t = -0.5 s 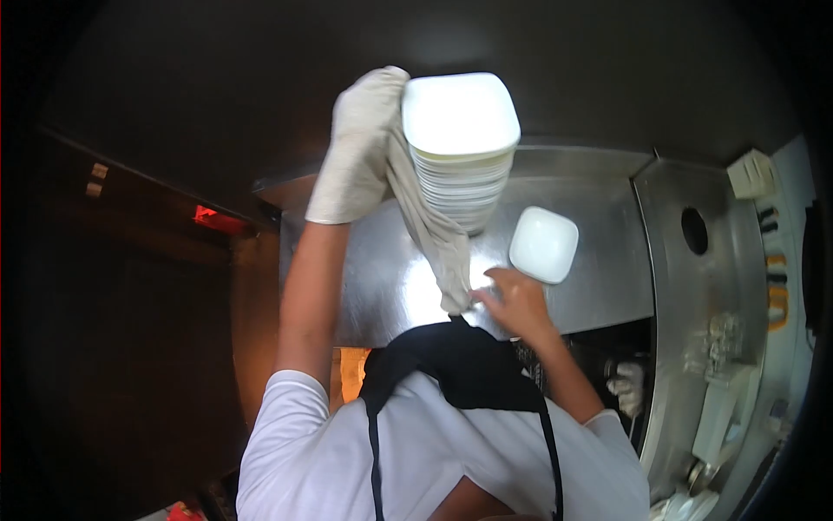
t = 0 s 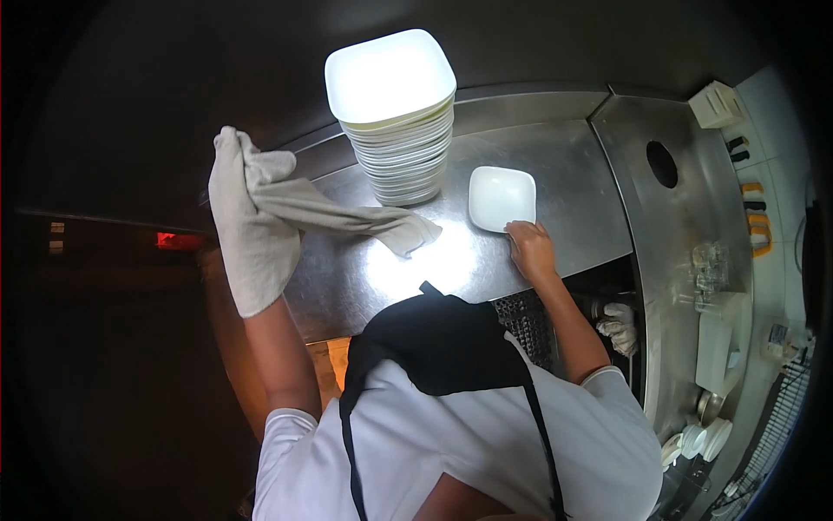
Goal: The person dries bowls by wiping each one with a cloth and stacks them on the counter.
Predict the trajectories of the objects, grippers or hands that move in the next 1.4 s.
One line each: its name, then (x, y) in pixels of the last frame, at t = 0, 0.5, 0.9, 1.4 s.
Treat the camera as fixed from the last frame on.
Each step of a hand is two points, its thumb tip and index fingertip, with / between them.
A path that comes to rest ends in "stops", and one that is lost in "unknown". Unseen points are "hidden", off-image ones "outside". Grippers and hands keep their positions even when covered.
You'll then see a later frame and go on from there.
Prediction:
beige drying cloth: (267, 211) (282, 279) (324, 297) (263, 382)
white square bowl: (501, 199) (620, 163) (463, 220) (283, 334)
left hand: (231, 136)/(251, 153) (242, 228)/(263, 226) (340, 257)/(351, 230) (250, 306)/(266, 269)
right hand: (514, 238)/(510, 230) (618, 200)/(616, 199) (505, 265)/(504, 259) (360, 280)/(343, 222)

